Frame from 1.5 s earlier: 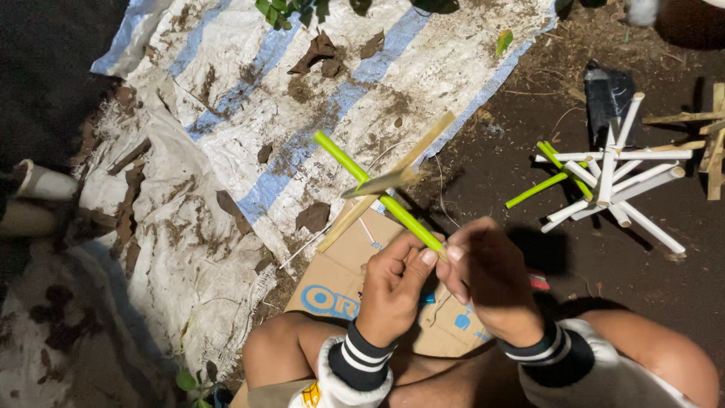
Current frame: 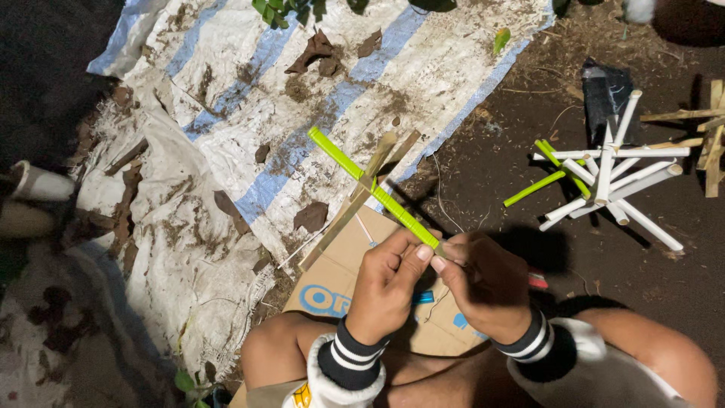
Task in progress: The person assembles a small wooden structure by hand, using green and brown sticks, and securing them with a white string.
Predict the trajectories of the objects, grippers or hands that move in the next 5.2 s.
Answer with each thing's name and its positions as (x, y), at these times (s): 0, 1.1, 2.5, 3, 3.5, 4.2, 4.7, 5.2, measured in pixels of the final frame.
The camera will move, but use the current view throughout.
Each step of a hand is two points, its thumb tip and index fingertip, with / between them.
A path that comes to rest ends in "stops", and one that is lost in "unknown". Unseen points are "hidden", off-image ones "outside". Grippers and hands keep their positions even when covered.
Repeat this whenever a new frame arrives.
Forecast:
green and brown crossed stick structure: (374, 187) (377, 186) (437, 188) (435, 191) (440, 194) (444, 194) (451, 190) (458, 198)
left hand: (427, 250)/(439, 245) (437, 258)/(453, 245) (457, 267)/(449, 272) (456, 272)/(450, 276) (450, 277)/(450, 283) (444, 273)/(452, 284) (424, 265)/(441, 280) (431, 274)/(449, 289)
right hand: (443, 260)/(444, 253) (454, 264)/(453, 257) (440, 238)/(450, 224) (438, 238)/(452, 230) (445, 240)/(448, 237) (444, 252)/(436, 213) (451, 274)/(435, 246) (444, 285)/(437, 271)

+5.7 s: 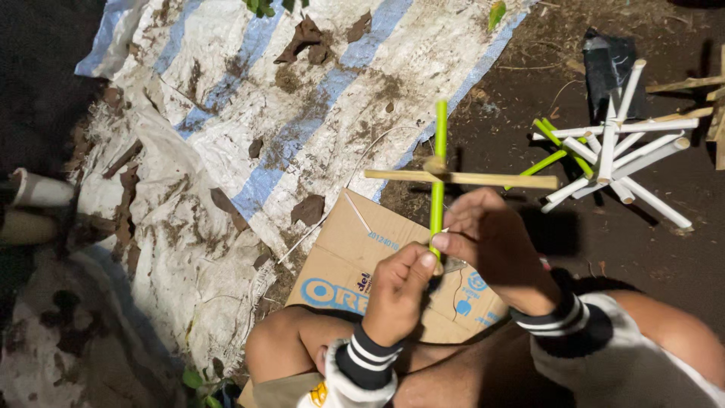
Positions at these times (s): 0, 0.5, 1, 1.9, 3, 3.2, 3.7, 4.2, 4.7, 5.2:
green and brown crossed stick structure: (438, 176) (435, 181) (422, 188) (416, 335) (414, 324) (424, 328) (425, 305) (428, 296) (459, 269) (454, 278)
left hand: (431, 256)/(434, 273) (453, 276)/(455, 270) (440, 271)/(439, 279) (440, 268)/(446, 263) (430, 247)/(424, 234) (417, 239)/(412, 233) (418, 235)/(416, 227) (417, 224)/(401, 207) (391, 232)/(395, 229) (374, 177)/(375, 176)
right hand: (436, 239)/(449, 213) (440, 233)/(443, 219) (436, 239)/(437, 219) (456, 237)/(441, 228) (452, 212)/(439, 202) (437, 273)/(422, 257) (428, 278)/(415, 252) (422, 269)/(409, 236) (448, 265)/(425, 224) (452, 278)/(422, 227)

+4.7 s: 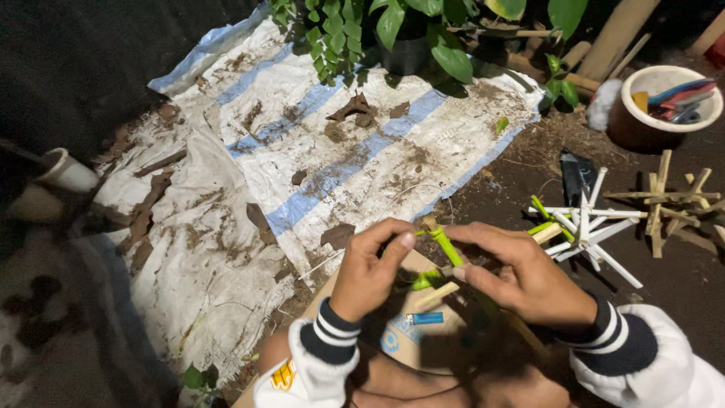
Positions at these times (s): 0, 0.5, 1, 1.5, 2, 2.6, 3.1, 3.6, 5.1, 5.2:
green and brown crossed stick structure: (476, 278) (466, 289) (461, 261) (458, 283) (463, 265) (445, 255) (450, 280) (466, 264) (448, 329) (442, 316)
left hand: (412, 237)/(415, 235) (405, 182)/(405, 182) (384, 242)/(379, 195) (421, 247)/(420, 227) (432, 215)/(429, 219) (384, 203)/(391, 194) (382, 238)/(384, 221) (381, 242)/(380, 230) (383, 277)/(386, 262) (378, 273)/(380, 257)
right hand: (465, 273)/(445, 232) (464, 289)/(438, 238) (452, 250)/(433, 209) (443, 268)/(423, 234) (448, 254)/(457, 229) (468, 260)/(473, 284) (472, 293)/(461, 312) (483, 278)/(472, 272) (476, 332)/(460, 351) (471, 327)/(460, 353)

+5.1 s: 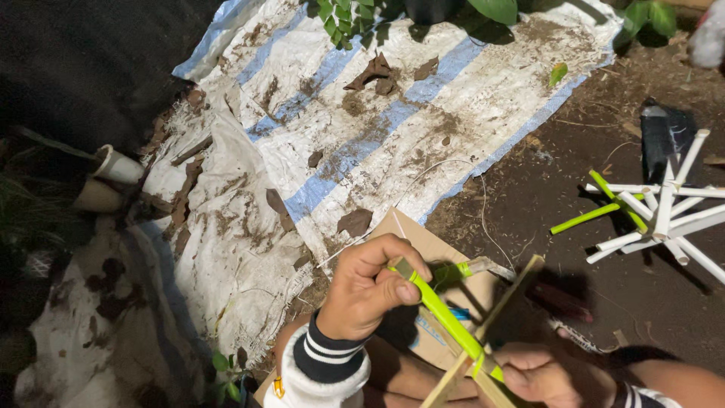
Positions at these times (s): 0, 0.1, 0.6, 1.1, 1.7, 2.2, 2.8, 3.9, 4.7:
green and brown crossed stick structure: (476, 351) (471, 337) (488, 288) (473, 305) (509, 297) (513, 306) (504, 297) (530, 270) (524, 323)
spool of green ribbon: (453, 272) (453, 272) (473, 241) (483, 244) stops
left hand: (415, 287)/(418, 274) (410, 283)/(413, 269) (420, 253)/(417, 250) (420, 239)/(418, 250) (427, 240)/(438, 237) (440, 250)/(467, 241) (420, 256)/(431, 239) (443, 259)/(444, 245) (445, 258)/(443, 245)
right hand: (505, 361)/(487, 379) (500, 355)/(486, 381) (519, 294)/(502, 303) (496, 313)/(460, 337) (530, 312)/(507, 320) (530, 313)/(507, 319) (529, 313)/(505, 316) (534, 287)/(529, 278) (543, 334)/(522, 343)

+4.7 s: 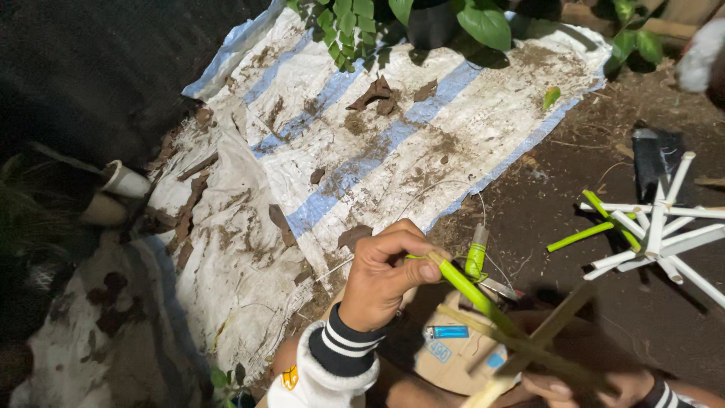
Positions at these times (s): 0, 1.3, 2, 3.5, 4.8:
green and brown crossed stick structure: (515, 337) (530, 291) (529, 285) (539, 271) (506, 234)
left hand: (438, 271)/(436, 258) (453, 236)/(464, 228) (438, 246)/(450, 240) (446, 243)/(450, 240) (426, 176)/(434, 172)
right hand: (537, 350)/(516, 359) (553, 298)/(544, 299) (548, 309)/(538, 288) (559, 284)/(555, 272) (521, 261)/(545, 241)

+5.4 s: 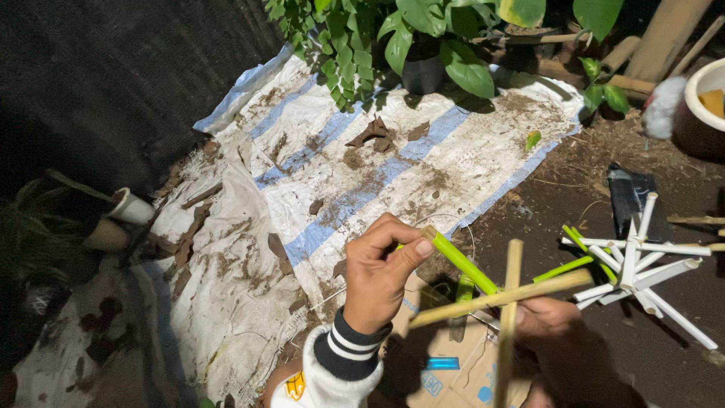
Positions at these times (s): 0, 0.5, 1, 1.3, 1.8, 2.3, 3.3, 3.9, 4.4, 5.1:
green and brown crossed stick structure: (506, 298) (511, 293) (492, 321) (494, 307) (489, 317) (494, 314) (517, 296) (489, 299) (515, 334) (507, 315)
left hand: (429, 246)/(425, 245) (438, 245)/(436, 244) (442, 268)/(443, 257) (443, 267)/(437, 246) (444, 268)/(440, 261) (426, 265)/(443, 252) (427, 260)/(431, 254) (419, 235)/(417, 231) (442, 277)/(441, 261) (442, 269)/(444, 256)
right hand: (511, 312)/(503, 320) (507, 320)/(512, 303) (512, 315)/(497, 323) (518, 324)/(500, 304) (499, 336)/(481, 317) (505, 335)/(503, 300) (522, 317)/(522, 292) (510, 321)/(512, 292) (525, 327)/(530, 291) (504, 333)/(511, 293)

